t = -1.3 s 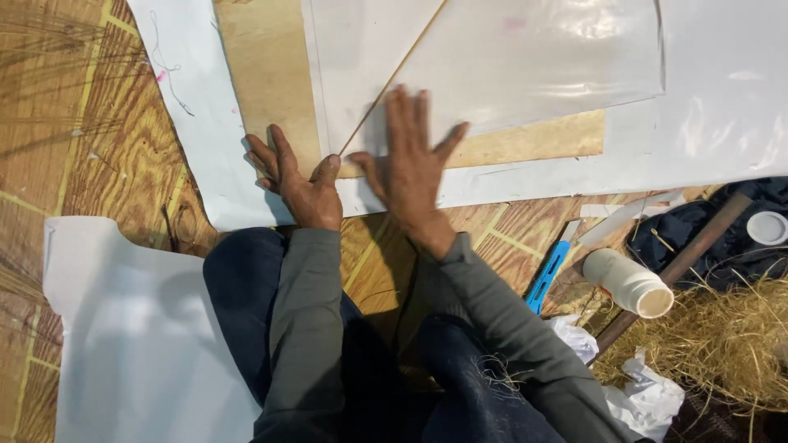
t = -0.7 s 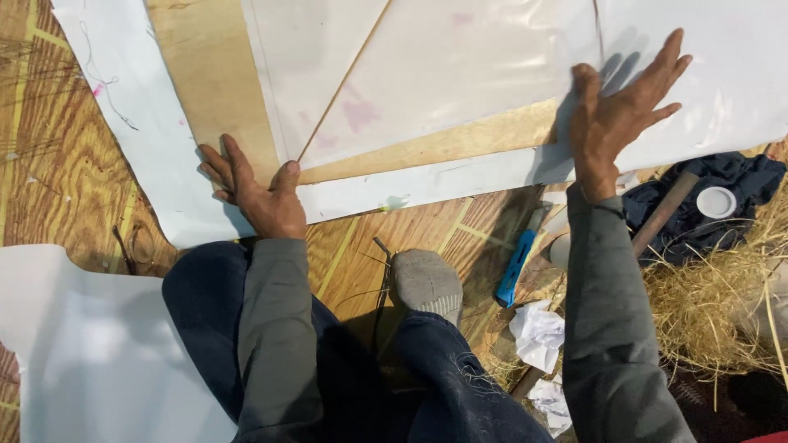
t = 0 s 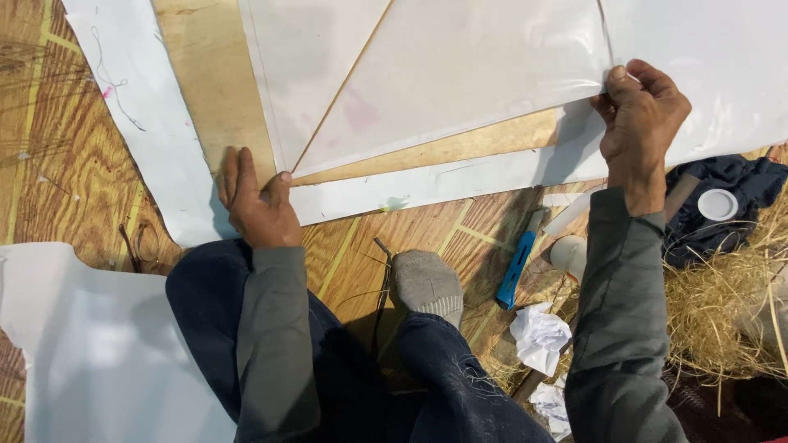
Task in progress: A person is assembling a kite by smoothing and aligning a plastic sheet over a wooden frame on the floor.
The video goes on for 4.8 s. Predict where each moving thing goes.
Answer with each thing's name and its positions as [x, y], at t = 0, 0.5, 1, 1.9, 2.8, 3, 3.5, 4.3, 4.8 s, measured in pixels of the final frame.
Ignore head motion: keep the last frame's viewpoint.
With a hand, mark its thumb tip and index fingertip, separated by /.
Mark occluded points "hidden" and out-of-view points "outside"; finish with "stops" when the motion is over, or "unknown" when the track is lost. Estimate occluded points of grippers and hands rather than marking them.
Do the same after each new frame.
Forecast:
white plastic kite with wooden frame: [400, 55] [403, 56] [463, 72] [374, 68] [328, 57] [332, 53] [345, 54] stops
blue utility knife: [517, 265] [517, 265] [517, 265] [517, 265] [517, 265] [517, 265] [528, 252] [565, 157] [547, 166]
left hand: [284, 176]/[246, 153] [295, 193]/[287, 186] [429, 247]/[421, 240] [334, 156]/[330, 168] [370, 154]/[372, 160] [379, 153]/[379, 162] [507, 142]/[497, 141] [519, 122]/[517, 114] [518, 120]/[518, 116]
right hand: [616, 70]/[626, 67] [642, 70]/[631, 69] [441, 244]/[452, 227] [448, 224]/[469, 197] [510, 143]/[525, 128] [520, 160]/[542, 144] [502, 267]/[528, 250] [502, 189]/[557, 162] [485, 206]/[535, 174]

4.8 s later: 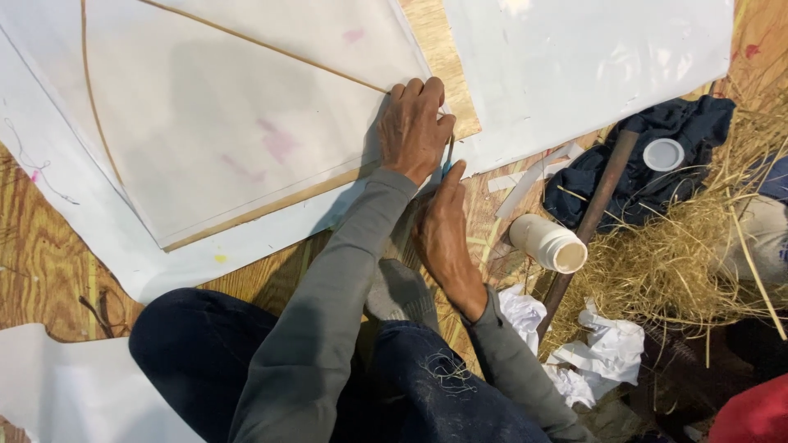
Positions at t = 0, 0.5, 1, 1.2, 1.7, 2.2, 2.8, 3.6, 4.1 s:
blue utility knife: [446, 166] [476, 239] [465, 266] stops
left hand: [437, 116]/[434, 112] [410, 134]/[415, 120] [381, 168]/[378, 146] [394, 163]/[390, 134] [395, 160]/[394, 132] [395, 142]/[392, 156] [396, 142]/[388, 149] [329, 165]/[317, 180] [329, 168]/[312, 180]
right hand: [426, 206]/[462, 167] [464, 279]/[500, 223] [465, 198]/[482, 169] [458, 126]/[485, 88] [451, 117]/[481, 81] [457, 111]/[482, 77] [450, 125]/[461, 82] [447, 117]/[473, 68] [345, 153]/[412, 96]

